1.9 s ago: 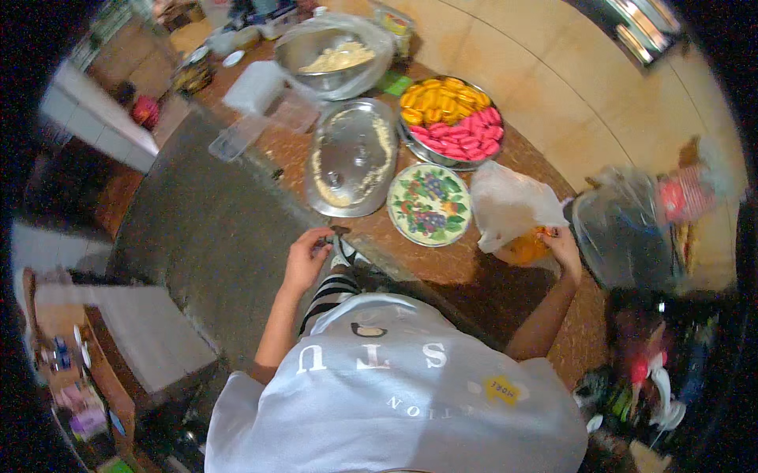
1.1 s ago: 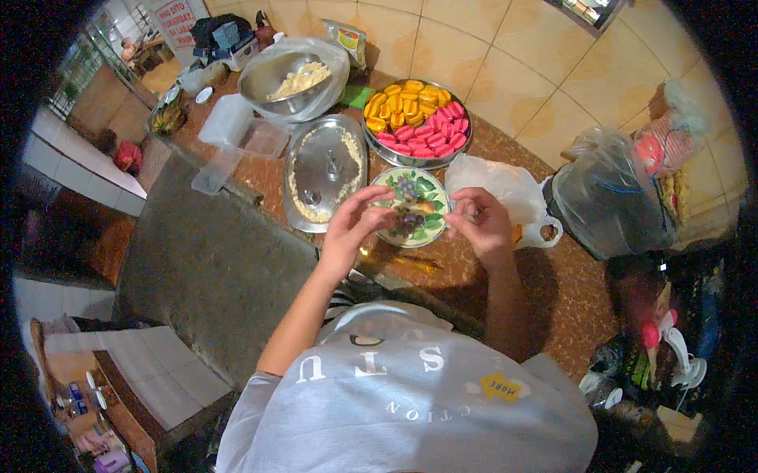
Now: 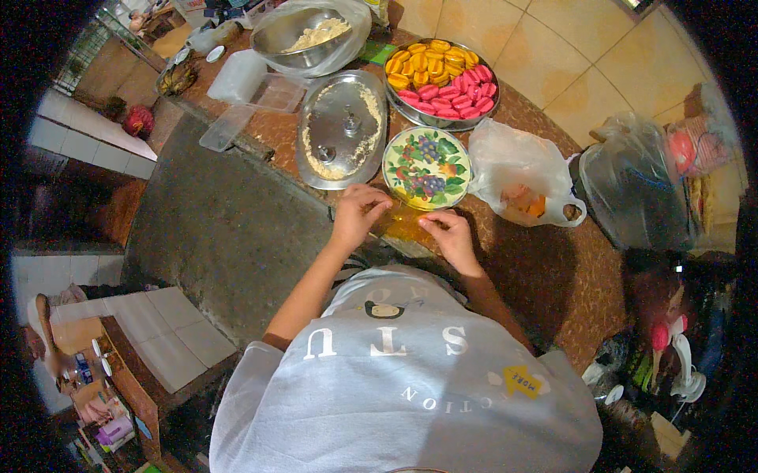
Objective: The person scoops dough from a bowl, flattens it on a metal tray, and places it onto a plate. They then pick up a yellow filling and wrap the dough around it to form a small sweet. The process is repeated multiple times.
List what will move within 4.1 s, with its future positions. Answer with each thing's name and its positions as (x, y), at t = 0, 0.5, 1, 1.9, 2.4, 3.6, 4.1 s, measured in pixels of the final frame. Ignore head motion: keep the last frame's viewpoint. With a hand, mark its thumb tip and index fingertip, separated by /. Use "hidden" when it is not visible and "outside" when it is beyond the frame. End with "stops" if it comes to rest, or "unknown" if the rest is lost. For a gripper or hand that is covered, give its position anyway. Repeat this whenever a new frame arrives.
yellow cellophane wrapper: (405, 220) (409, 179) (404, 175) (411, 161) (411, 161) (425, 176) (427, 177)
small metal plunger mold: (352, 122) (352, 122) (352, 122) (352, 122) (352, 122) (352, 122) (383, 147)
left hand: (387, 206)/(385, 199) (385, 188)/(386, 191) (372, 187)/(372, 185) (392, 177)/(408, 160) (429, 185)/(437, 165) (342, 131)/(343, 105) (377, 143)/(378, 136)
right hand: (421, 222)/(424, 219) (445, 202)/(446, 196) (409, 155)/(414, 139) (532, 185)/(536, 182) (522, 207)/(522, 198) (439, 191)/(448, 171) (441, 192)/(462, 168)

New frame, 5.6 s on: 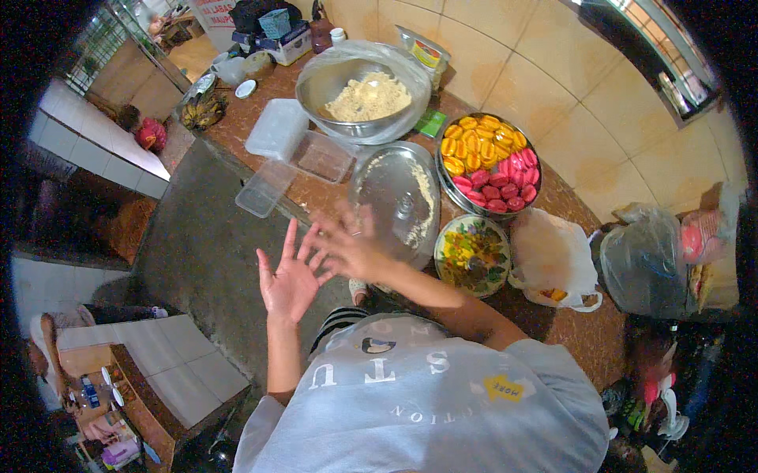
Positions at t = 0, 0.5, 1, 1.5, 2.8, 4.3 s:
small metal plunger mold: (400, 201) (418, 214) (369, 107) (362, 122) (369, 117) (402, 203)
left hand: (259, 246)/(299, 220) (286, 180)/(297, 171) (324, 139)/(321, 139) (336, 133)/(328, 133) (330, 133)/(324, 130) (366, 224)/(360, 203)
right hand: (328, 261)/(310, 234) (410, 217)/(419, 203) (370, 110)/(374, 106) (364, 116)/(364, 126) (367, 119)/(367, 126) (399, 214)/(410, 196)

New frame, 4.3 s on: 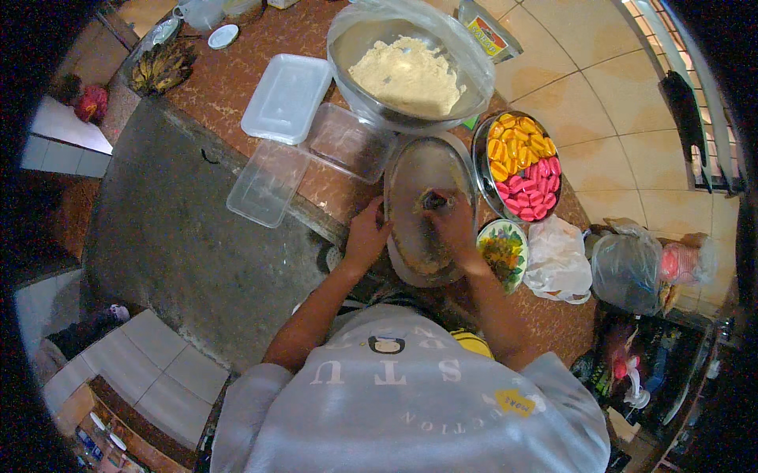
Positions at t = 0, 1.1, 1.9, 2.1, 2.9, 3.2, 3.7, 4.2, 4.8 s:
small metal plunger mold: (435, 201) (455, 204) (453, 197) (453, 193) (439, 194) (447, 188) (419, 230) (449, 218) (437, 239)
right hand: (427, 210)/(439, 192) (443, 209)/(451, 188) (445, 197)/(455, 188) (443, 202)/(457, 183) (431, 204)/(434, 185) (436, 204)/(444, 188) (417, 216)/(431, 200) (431, 224)/(445, 208) (449, 222)/(440, 219)

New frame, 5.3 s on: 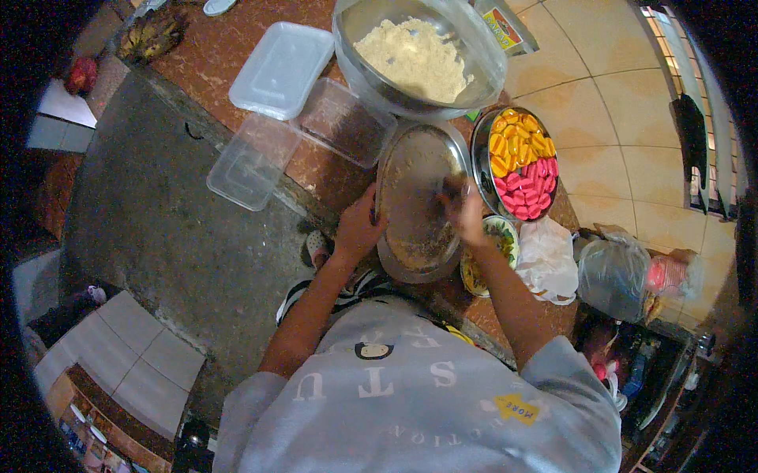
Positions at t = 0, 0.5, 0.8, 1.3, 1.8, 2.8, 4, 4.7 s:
small metal plunger mold: (451, 189) (448, 159) (405, 208) (428, 221) (451, 211) (445, 207) (432, 167) (433, 165)
right hand: (433, 200)/(443, 184) (439, 162)/(448, 152) (402, 218)/(406, 197) (421, 223)/(422, 208) (444, 218)/(448, 197) (429, 206)/(438, 190) (421, 184)/(428, 168) (418, 170)/(439, 155)

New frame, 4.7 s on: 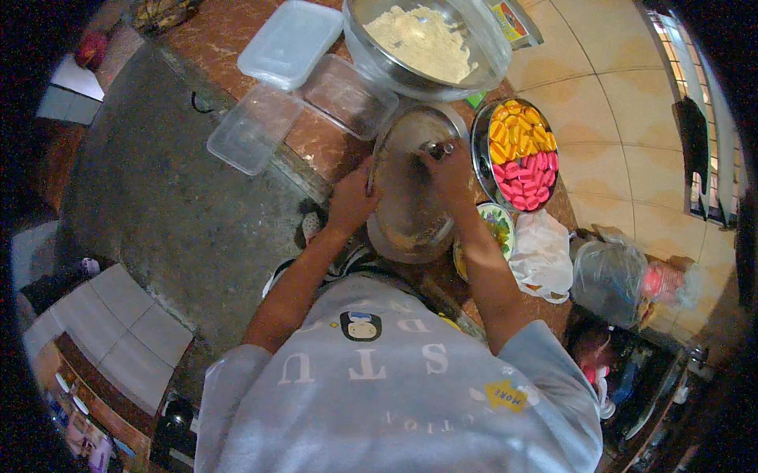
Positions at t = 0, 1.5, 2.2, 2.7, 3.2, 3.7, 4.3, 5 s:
small metal plunger mold: (436, 150) (443, 152) (427, 188) (434, 159) (407, 210) (420, 201) (436, 166) (440, 187)
left hand: (379, 185)/(372, 155) (381, 186)/(376, 156) (379, 191)/(372, 160) (380, 191)/(371, 160) (379, 188)/(369, 161) (379, 184)/(372, 154) (401, 205)/(424, 174) (403, 204)/(429, 179)
right hand: (421, 154)/(442, 142) (434, 157)/(453, 142) (420, 197)/(429, 173) (425, 177)/(434, 156) (411, 202)/(417, 178) (414, 199)/(422, 178) (447, 166)/(438, 161) (451, 186)/(441, 183)

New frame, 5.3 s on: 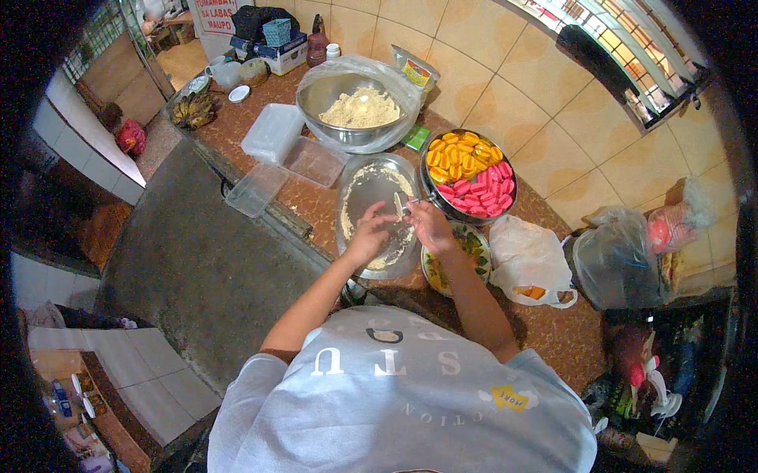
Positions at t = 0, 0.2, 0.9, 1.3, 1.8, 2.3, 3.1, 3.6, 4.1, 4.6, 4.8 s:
small metal plunger mold: (403, 207) (399, 202) (393, 193) (385, 203) (388, 243) (396, 213) (384, 210) (377, 232) (396, 197) (386, 219) (386, 225)
left hand: (382, 237)/(395, 218) (377, 240)/(381, 233) (347, 237)/(344, 211) (344, 238)/(341, 213) (344, 238)/(340, 213) (343, 235)/(339, 210) (343, 235)/(343, 213) stops
right hand: (410, 203)/(405, 198) (401, 210)/(401, 202) (388, 202)/(387, 188) (383, 213)/(383, 199) (380, 234)/(376, 218) (391, 221)/(390, 208) (390, 206)/(384, 206) (374, 242)/(369, 223) (379, 205)/(390, 189) (387, 227)/(376, 206) (386, 235)/(379, 215)

